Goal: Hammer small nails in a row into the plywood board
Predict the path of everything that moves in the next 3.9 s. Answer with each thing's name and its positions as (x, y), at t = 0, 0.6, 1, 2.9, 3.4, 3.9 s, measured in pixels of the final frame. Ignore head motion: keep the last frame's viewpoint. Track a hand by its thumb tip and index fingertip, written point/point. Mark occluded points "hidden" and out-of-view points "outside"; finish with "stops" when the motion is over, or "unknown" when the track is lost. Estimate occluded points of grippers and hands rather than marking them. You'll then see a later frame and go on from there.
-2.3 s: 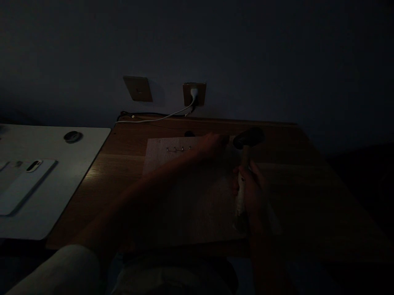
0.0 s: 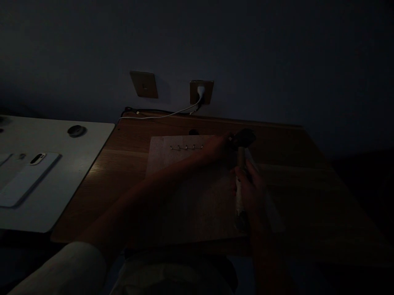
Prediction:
hammer with dark head and pale handle: (241, 168) (240, 167) (248, 175) (329, 192) (264, 186) (220, 181)
plywood board: (202, 186) (202, 186) (202, 186) (295, 180) (239, 177) (202, 174)
left hand: (230, 148)/(235, 136) (228, 150)/(233, 136) (225, 152)/(237, 141) (249, 206)/(258, 197) (191, 210)/(201, 196) (147, 196)/(159, 187)
right hand: (235, 165)/(232, 163) (234, 165)/(231, 164) (246, 166)/(245, 159) unknown

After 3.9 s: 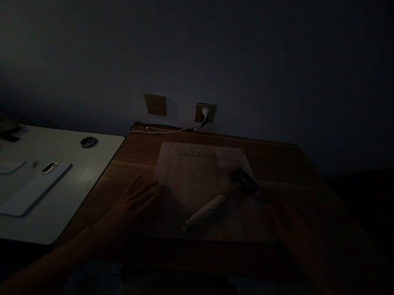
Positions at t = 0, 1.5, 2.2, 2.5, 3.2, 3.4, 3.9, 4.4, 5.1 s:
hammer with dark head and pale handle: (224, 197) (235, 194) stops
left hand: (153, 208)/(165, 200) (181, 152)/(184, 148) (177, 153)/(181, 152) (175, 151)/(178, 154) (180, 147)/(186, 148) (181, 148)/(186, 152) (182, 152)/(188, 156) (183, 153)/(189, 159) (191, 135)/(192, 142)
right hand: (266, 208)/(265, 203) (232, 147)/(231, 149) (229, 155)/(230, 159) (230, 154)/(230, 158) (222, 154)/(217, 155) (220, 155)/(217, 156) (220, 153)/(214, 153) (213, 154)/(208, 156) (212, 151)/(206, 151)

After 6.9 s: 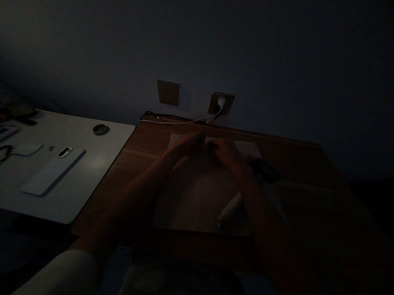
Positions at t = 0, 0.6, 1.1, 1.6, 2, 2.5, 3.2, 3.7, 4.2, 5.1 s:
hammer with dark head and pale handle: (239, 198) (239, 198) (239, 198) (239, 198) (239, 198) (239, 198) (239, 198) (170, 177) (183, 179) (261, 199)
plywood board: (215, 183) (215, 183) (215, 183) (215, 183) (215, 183) (215, 183) (195, 183) (156, 174) (164, 177) (227, 190)
left hand: (204, 135)/(202, 139) (221, 138)/(221, 142) (220, 148)/(220, 153) (217, 163)/(221, 167) (227, 159)/(231, 157) (160, 180)/(165, 174) (133, 171)/(139, 176) (96, 146)/(97, 158) unknown
right hand: (215, 148)/(204, 149) (213, 140)/(207, 139) (220, 134)/(214, 129) (225, 132)/(221, 126) (236, 125)/(233, 128) (286, 173)/(288, 169) (254, 189)/(260, 187) (210, 187)/(214, 184) (212, 188)/(217, 184) (267, 197)/(267, 190)

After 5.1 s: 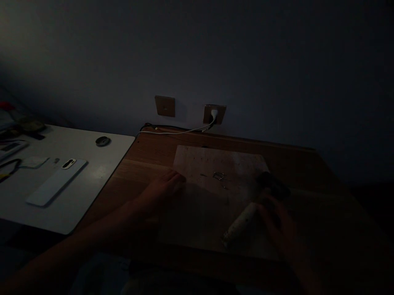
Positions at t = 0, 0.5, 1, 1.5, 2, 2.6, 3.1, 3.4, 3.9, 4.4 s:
hammer with dark head and pale handle: (256, 206) (265, 216) (266, 208) (247, 205) (254, 193) (233, 178) (227, 177) (222, 176) (222, 178) (252, 179)
left hand: (182, 187)/(185, 185) (199, 175)/(199, 176) (189, 158)/(191, 158) (190, 156)/(195, 155) (191, 157)/(195, 154) (193, 159)/(196, 158) (192, 159)/(197, 152) (192, 158)/(196, 152) (192, 159)/(197, 151) (215, 176)/(214, 171)
right hand: (263, 204)/(264, 197) (256, 204)/(261, 199) (254, 195)/(251, 194) (237, 204)/(239, 190) (240, 189)/(244, 176) (221, 176)/(223, 166) (212, 174)/(215, 165) (209, 174)/(210, 163) (211, 176)/(212, 165) (237, 175)/(240, 168)

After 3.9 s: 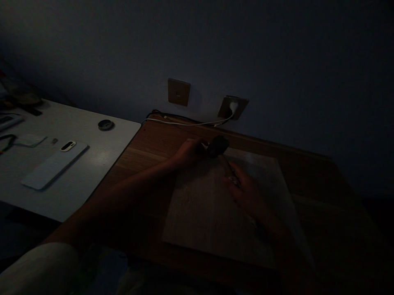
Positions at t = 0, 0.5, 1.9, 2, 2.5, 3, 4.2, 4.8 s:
hammer with dark head and pale handle: (233, 178) (266, 182) (256, 185) (256, 185) (256, 185) (254, 182) (241, 180) (253, 180)
left hand: (202, 154)/(207, 146) (225, 175)/(224, 170) (209, 153)/(214, 152) (209, 153)/(213, 153) (209, 154)/(212, 154) (210, 155)/(215, 151) (212, 155)/(219, 143) (221, 160)/(224, 156)
right hand: (224, 176)/(223, 163) (252, 178)/(253, 170) (245, 181)/(245, 173) (246, 181)/(245, 173) (245, 181)/(244, 173) (241, 178)/(241, 169) (229, 175)/(230, 165) (240, 178)/(241, 169)

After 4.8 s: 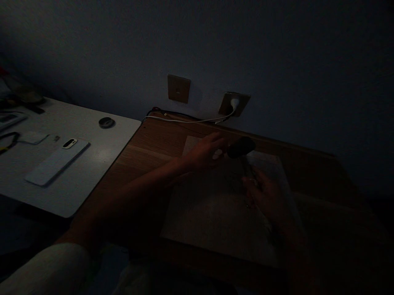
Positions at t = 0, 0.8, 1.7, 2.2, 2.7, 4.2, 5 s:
hammer with dark head and pale handle: (254, 179) (255, 183) (256, 180) (248, 179) (260, 180) (264, 185) (259, 181)
left hand: (221, 158)/(225, 154) (216, 151)/(221, 151) (217, 155)/(225, 146) (217, 155)/(226, 145) (225, 157)/(228, 146) (224, 155)/(228, 156) (223, 155)/(233, 145)
right hand: (241, 176)/(241, 167) (243, 177)/(242, 170) (242, 176)/(242, 168) (236, 176)/(235, 164) (247, 177)/(246, 167) (254, 181)/(253, 173) (247, 178)/(246, 168)

